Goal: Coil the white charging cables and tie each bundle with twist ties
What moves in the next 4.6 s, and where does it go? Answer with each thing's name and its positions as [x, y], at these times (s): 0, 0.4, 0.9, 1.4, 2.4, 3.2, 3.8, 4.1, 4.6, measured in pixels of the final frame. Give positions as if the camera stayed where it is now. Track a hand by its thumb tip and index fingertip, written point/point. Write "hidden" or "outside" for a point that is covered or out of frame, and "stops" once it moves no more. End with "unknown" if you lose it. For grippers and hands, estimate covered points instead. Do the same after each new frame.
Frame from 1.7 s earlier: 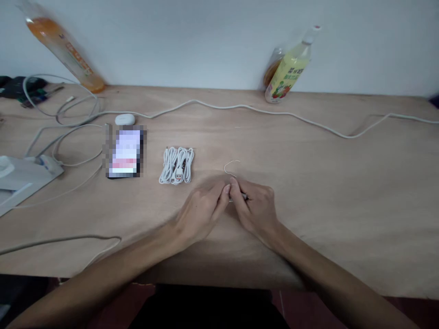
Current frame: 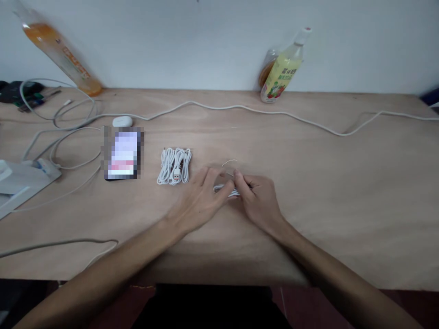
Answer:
coiled white charging cable: [228, 190] [231, 193] [230, 192] [229, 193] [229, 190] [230, 190] [230, 191] [229, 191] [230, 181]
left hand: [233, 192]/[233, 182] [236, 196]/[230, 185] [233, 194]/[229, 194] [231, 185]/[225, 208] [232, 193]/[228, 197] [234, 195]/[235, 201] [234, 194]/[236, 201] [235, 195]/[235, 202] [229, 185]/[227, 197]
right hand: [233, 172]/[242, 197] [230, 174]/[242, 196] [231, 176]/[240, 198] [230, 179]/[239, 199] [233, 177]/[238, 199] [236, 175]/[238, 198] [234, 175]/[237, 199] [233, 176]/[239, 199] [239, 168]/[231, 181]

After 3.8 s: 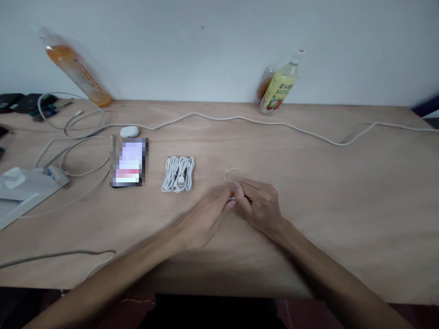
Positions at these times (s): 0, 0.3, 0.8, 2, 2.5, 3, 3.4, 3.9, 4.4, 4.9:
coiled white charging cable: [233, 198] [232, 199] [233, 189] [221, 175] [223, 175] [220, 178] [221, 178] [225, 180] [222, 182] [225, 187]
thin white twist tie: [227, 172] [227, 172] [227, 172] [225, 180] [218, 180] [214, 178] [216, 181] [218, 179] [218, 183] [223, 191]
left hand: [237, 202]/[239, 208] [237, 202]/[237, 209] [232, 193]/[229, 204] [219, 179]/[215, 194] [228, 177]/[221, 193] [225, 177]/[219, 192] [232, 176]/[216, 195] [231, 176]/[218, 196] [227, 175]/[216, 197] [231, 180]/[213, 200]
right hand: [236, 183]/[239, 206] [236, 183]/[241, 207] [242, 176]/[233, 188] [230, 182]/[230, 187] [226, 182]/[226, 189] [226, 184]/[227, 189] [227, 185]/[226, 190] [223, 191]/[227, 194] stops

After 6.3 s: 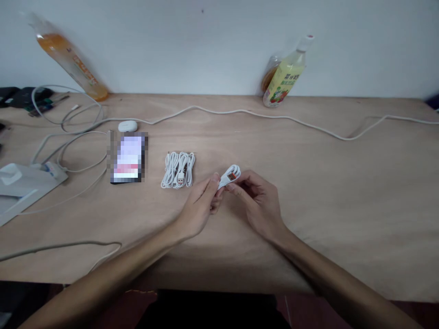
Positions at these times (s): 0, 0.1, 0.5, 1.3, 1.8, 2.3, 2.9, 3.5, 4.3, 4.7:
coiled white charging cable: [226, 178] [226, 178] [231, 181] [231, 190] [229, 181] [237, 182] [236, 182] [229, 185] [233, 188] [227, 180]
thin white twist tie: [225, 186] [225, 187] hidden hidden [232, 180] [235, 180] [239, 181] [234, 183] hidden hidden
left hand: [228, 171]/[218, 197] [228, 171]/[218, 197] [224, 176]/[219, 201] [226, 172]/[226, 179] [235, 181]/[238, 184] [227, 189]/[238, 178] [230, 195]/[244, 190] [233, 185]/[227, 172] [223, 187]/[237, 182] [229, 186]/[229, 174]
right hand: [226, 185]/[227, 187] [227, 185]/[228, 188] [225, 185]/[225, 187] [236, 185]/[234, 194] [236, 181]/[230, 190] [230, 181]/[233, 187] [237, 174]/[240, 182] [236, 180]/[236, 189] [227, 181]/[234, 189] [230, 177]/[235, 188]

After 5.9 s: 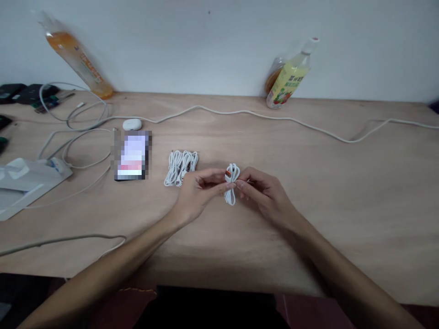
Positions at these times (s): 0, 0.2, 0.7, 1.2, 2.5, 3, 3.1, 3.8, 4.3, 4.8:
coiled white charging cable: [231, 184] [232, 184] [230, 180] [227, 185] [224, 181] [218, 172] [218, 175] [222, 179] [222, 184] [224, 190]
thin white twist tie: [234, 184] [235, 184] [237, 179] [234, 181] [230, 187] [232, 182] [232, 181] [234, 174] [233, 176] [241, 150]
left hand: [241, 185]/[237, 177] [241, 185]/[238, 178] [235, 178]/[231, 179] [235, 181]/[226, 174] [226, 184]/[227, 172] [223, 176]/[221, 165] [225, 174]/[219, 163] [228, 170]/[220, 158] [229, 174]/[223, 163] [233, 182]/[226, 170]
right hand: [233, 181]/[239, 195] [233, 179]/[240, 195] [239, 172]/[243, 188] [235, 177]/[239, 187] [234, 187]/[238, 205] [223, 207]/[222, 222] [224, 208]/[220, 218] [237, 172]/[239, 177] [233, 175]/[235, 179] [242, 150]/[240, 152]

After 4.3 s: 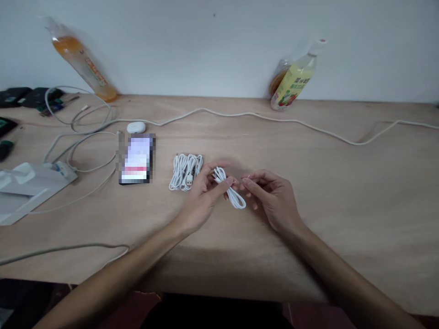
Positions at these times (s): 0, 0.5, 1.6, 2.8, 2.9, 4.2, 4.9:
thin white twist tie: [241, 181] [247, 153] [244, 129] [247, 136] stops
left hand: [236, 179]/[229, 166] [239, 186]/[232, 174] [238, 184]/[231, 174] [237, 177]/[233, 166] [234, 175]/[231, 163] [240, 176]/[243, 187] [247, 179]/[244, 194]
right hand: [241, 179]/[242, 183] [248, 153]/[246, 155] [243, 129]/[240, 132] [246, 154]/[245, 163] [239, 168]/[238, 177] [236, 177]/[238, 185] [235, 179]/[239, 187]

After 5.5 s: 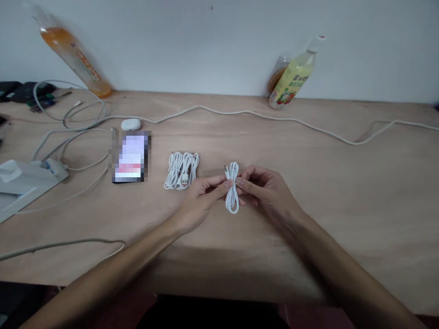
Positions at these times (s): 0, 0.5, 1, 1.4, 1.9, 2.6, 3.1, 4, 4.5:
coiled white charging cable: [232, 186] [234, 187] [230, 187] [228, 187] [235, 181] [231, 181] [230, 177] [244, 174] [231, 176]
left hand: [241, 179]/[245, 194] [241, 179]/[247, 176] [237, 180]/[245, 170] [235, 181]/[245, 169] [236, 182]/[243, 177] [238, 185]/[235, 178] [235, 180]/[234, 171] [238, 181]/[237, 171] [233, 180]/[226, 160]
right hand: [232, 178]/[240, 186] [240, 173]/[244, 183] [238, 170]/[235, 174] [236, 172]/[231, 173] [240, 169]/[240, 175] [242, 168]/[243, 172] [242, 171]/[241, 172] [258, 171]/[251, 165] [235, 182]/[240, 178]

